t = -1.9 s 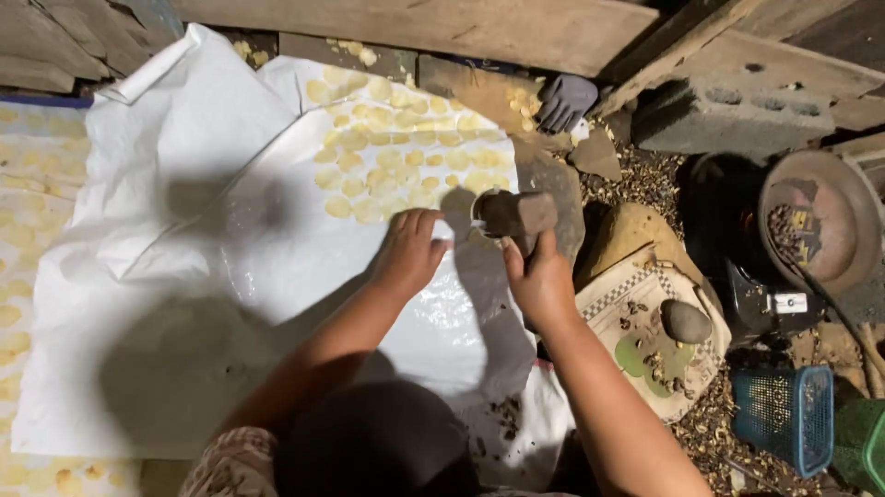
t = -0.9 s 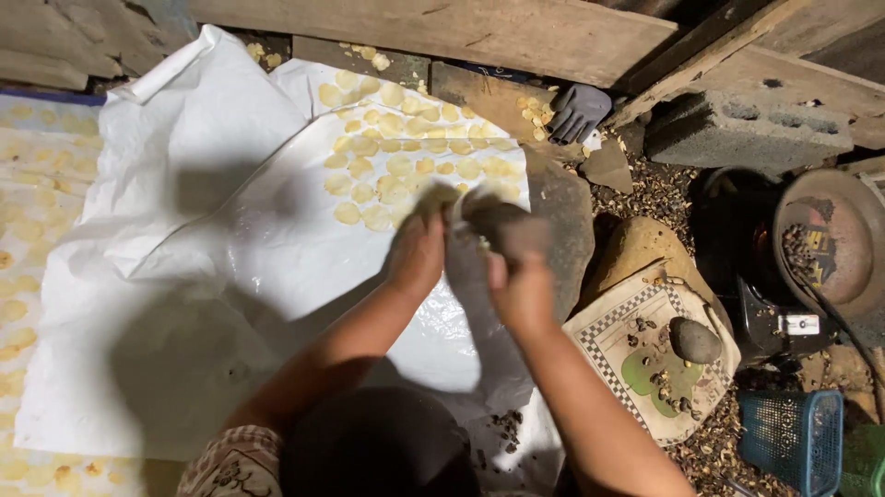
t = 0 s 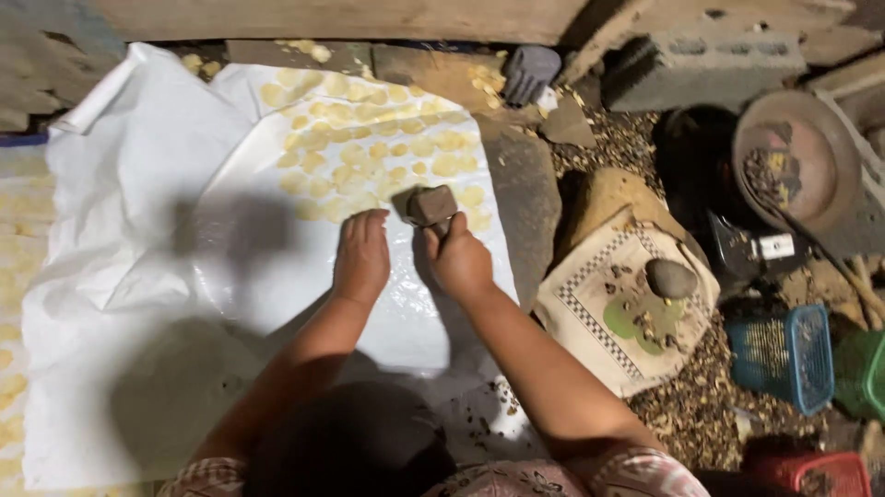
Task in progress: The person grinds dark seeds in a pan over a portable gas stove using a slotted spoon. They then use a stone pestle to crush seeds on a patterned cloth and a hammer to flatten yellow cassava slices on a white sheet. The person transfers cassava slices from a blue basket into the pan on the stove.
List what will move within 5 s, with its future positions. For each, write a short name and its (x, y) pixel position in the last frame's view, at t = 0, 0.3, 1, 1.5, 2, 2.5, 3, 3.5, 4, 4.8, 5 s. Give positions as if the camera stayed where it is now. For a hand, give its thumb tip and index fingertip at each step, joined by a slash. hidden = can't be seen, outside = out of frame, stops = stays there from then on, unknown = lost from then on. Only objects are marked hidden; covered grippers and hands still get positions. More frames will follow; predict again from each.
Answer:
square-headed hammer: (436, 213) (442, 234) stops
patterned cloth with checkered border: (626, 306) (626, 306) (646, 310) (660, 311) (646, 308) (646, 308) (646, 308) (656, 308) stops
left hand: (381, 227)/(389, 216) (386, 227)/(392, 217) (394, 233)/(396, 222) (388, 231)/(392, 216) (395, 324)/(404, 300) (388, 330)/(399, 306) (475, 270)/(511, 241) (628, 294)/(645, 277) (625, 310)/(626, 301) (710, 235)/(711, 235) (652, 236)/(673, 245)
right hand: (429, 234)/(455, 229) (542, 268)/(546, 259) (573, 315)/(576, 298) (661, 313)/(675, 308) (563, 342)/(559, 335) (569, 386)/(543, 365) (679, 320)/(671, 313) (717, 319)/(727, 321) (819, 217)/(818, 213) (767, 200)/(773, 189) (714, 257)/(711, 236)

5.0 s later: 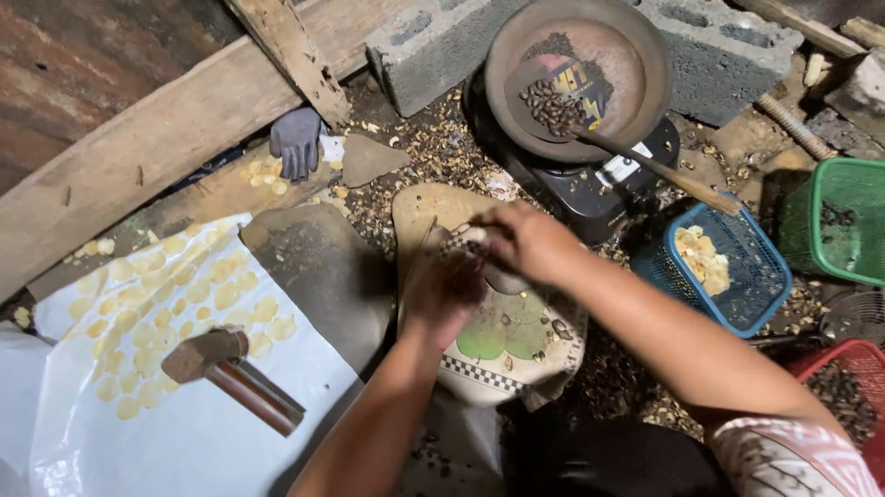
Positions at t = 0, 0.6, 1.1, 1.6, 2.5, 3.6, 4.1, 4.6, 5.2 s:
round gray stone pestle: (506, 276) (537, 300) (489, 313) (501, 307) (489, 300) (456, 253) (475, 258) (453, 261) (515, 243)
left hand: (436, 256)/(460, 254) (477, 319)/(479, 309) (472, 316)/(467, 301) (479, 314)/(472, 306) (466, 334)/(432, 296) (475, 342)/(432, 295) stops
right hand: (493, 252)/(486, 228) (529, 321)/(530, 286) (488, 332)/(484, 297) (497, 331)/(494, 296) (485, 325)/(479, 290) (455, 278)/(454, 244) (467, 274)/(477, 251) (457, 284)/(454, 251) (463, 275)/(468, 270)

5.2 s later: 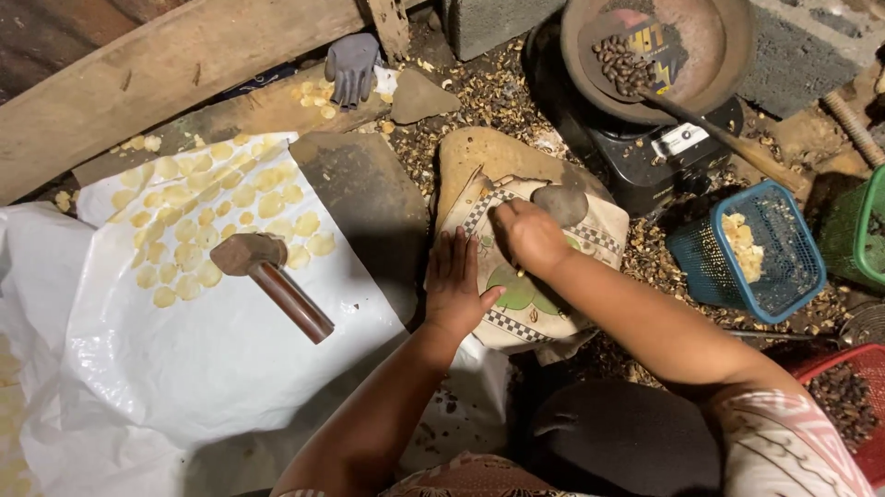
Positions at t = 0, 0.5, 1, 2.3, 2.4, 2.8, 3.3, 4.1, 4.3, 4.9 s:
square-headed hammer: (268, 277) (268, 277) (268, 277) (268, 277) (268, 277) (268, 277) (268, 277) (285, 281) (315, 297) (280, 277)
left hand: (504, 287)/(475, 237) (508, 281)/(503, 251) (505, 255)/(501, 255) (304, 243)/(324, 259) (362, 270)/(376, 287) (453, 324)/(465, 334) (395, 279)/(405, 275) (198, 317)/(192, 304) (193, 316)/(183, 300) (224, 278)/(211, 261)
right hand: (500, 224)/(505, 220) (525, 245)/(541, 253) (528, 258)/(534, 248) (528, 282)/(536, 274) (545, 289)/(556, 286) (521, 329)/(516, 314) (488, 299)/(477, 279) (269, 311)/(296, 293) (298, 330)/(322, 318) (267, 304)/(287, 281)

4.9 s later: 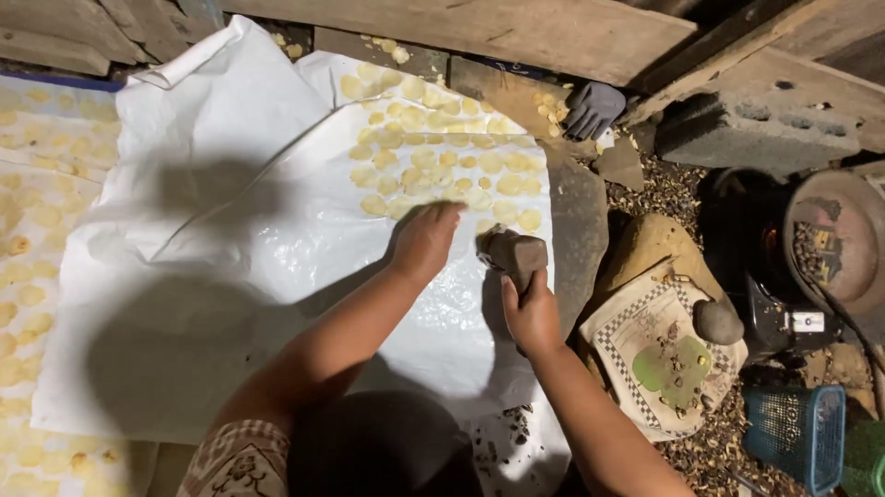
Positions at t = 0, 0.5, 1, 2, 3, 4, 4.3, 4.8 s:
square-headed hammer: (520, 262) (474, 227) (471, 223) (457, 228) (416, 231) (420, 217) (435, 267) (460, 279)
white plastic sheet with yellow slices: (387, 262) (387, 262) (387, 262) (387, 262) (387, 262) (387, 262) (387, 262) (399, 245)
left hand: (452, 230)/(462, 211) (433, 225)/(434, 196) (405, 256)/(410, 251) (402, 266)/(401, 256) (355, 237)/(351, 231) (355, 236)/(355, 231) (361, 239)/(359, 227) (395, 208)/(372, 153)
right hand: (509, 282)/(528, 270) (474, 245)/(495, 247) (464, 242)/(490, 233) (447, 249)/(473, 245) (415, 258)/(441, 246) (416, 244)/(444, 234) (436, 293)/(457, 285) (461, 308)/(481, 295)

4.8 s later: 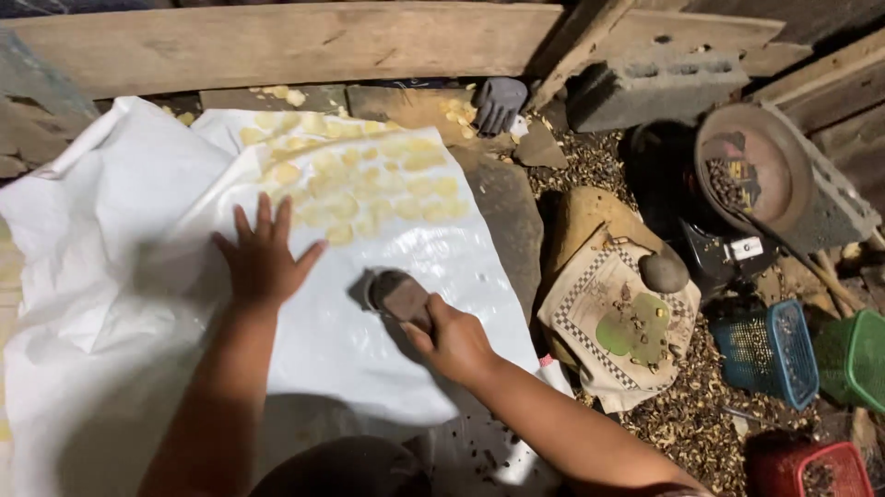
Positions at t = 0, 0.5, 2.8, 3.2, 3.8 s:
white plastic sheet with yellow slices: (346, 283) (344, 263) stops
left hand: (325, 251)/(286, 203) (297, 244)/(251, 194) unknown
right hand: (411, 332)/(429, 313) (566, 232)/(572, 229) (722, 183)/(743, 184) (720, 191)/(721, 187) (667, 297)/(675, 259)

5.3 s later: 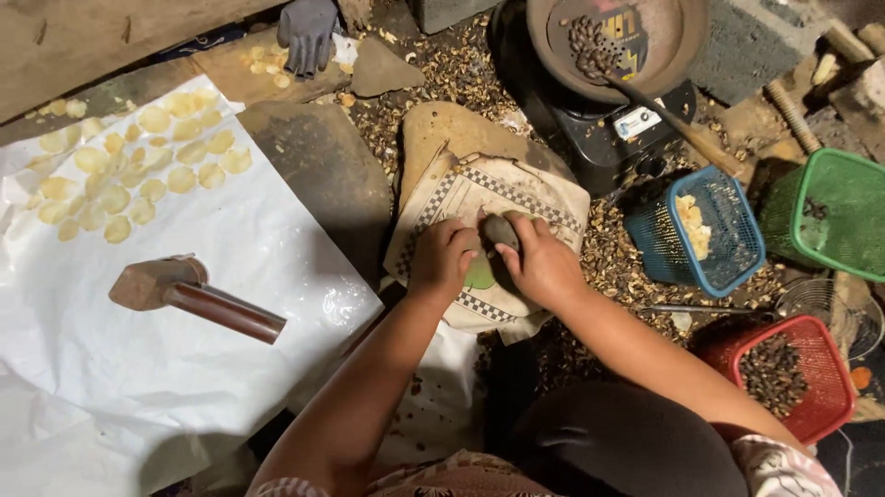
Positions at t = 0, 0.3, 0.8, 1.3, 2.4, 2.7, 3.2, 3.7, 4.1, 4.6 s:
round gray stone pestle: (501, 232) (495, 230) (480, 224) (477, 214) (540, 170) (535, 179) (517, 176) (460, 210) stops
left hand: (476, 252)/(474, 239) (457, 244)/(456, 235) (469, 264)/(437, 214) (470, 261)/(445, 211) (470, 264)/(446, 214) (471, 263)/(446, 215) (474, 264)/(446, 213) (473, 269)/(473, 248) (500, 263)/(506, 258) (474, 262)/(468, 270)
right hand: (499, 254)/(505, 218) (498, 248)/(503, 216) (482, 242)/(488, 210) (478, 230)/(489, 205) (537, 184)/(552, 159) (534, 192)/(547, 170) (516, 192)/(525, 167) (510, 202)/(519, 193) (520, 276)/(521, 264) (501, 264)/(497, 244)

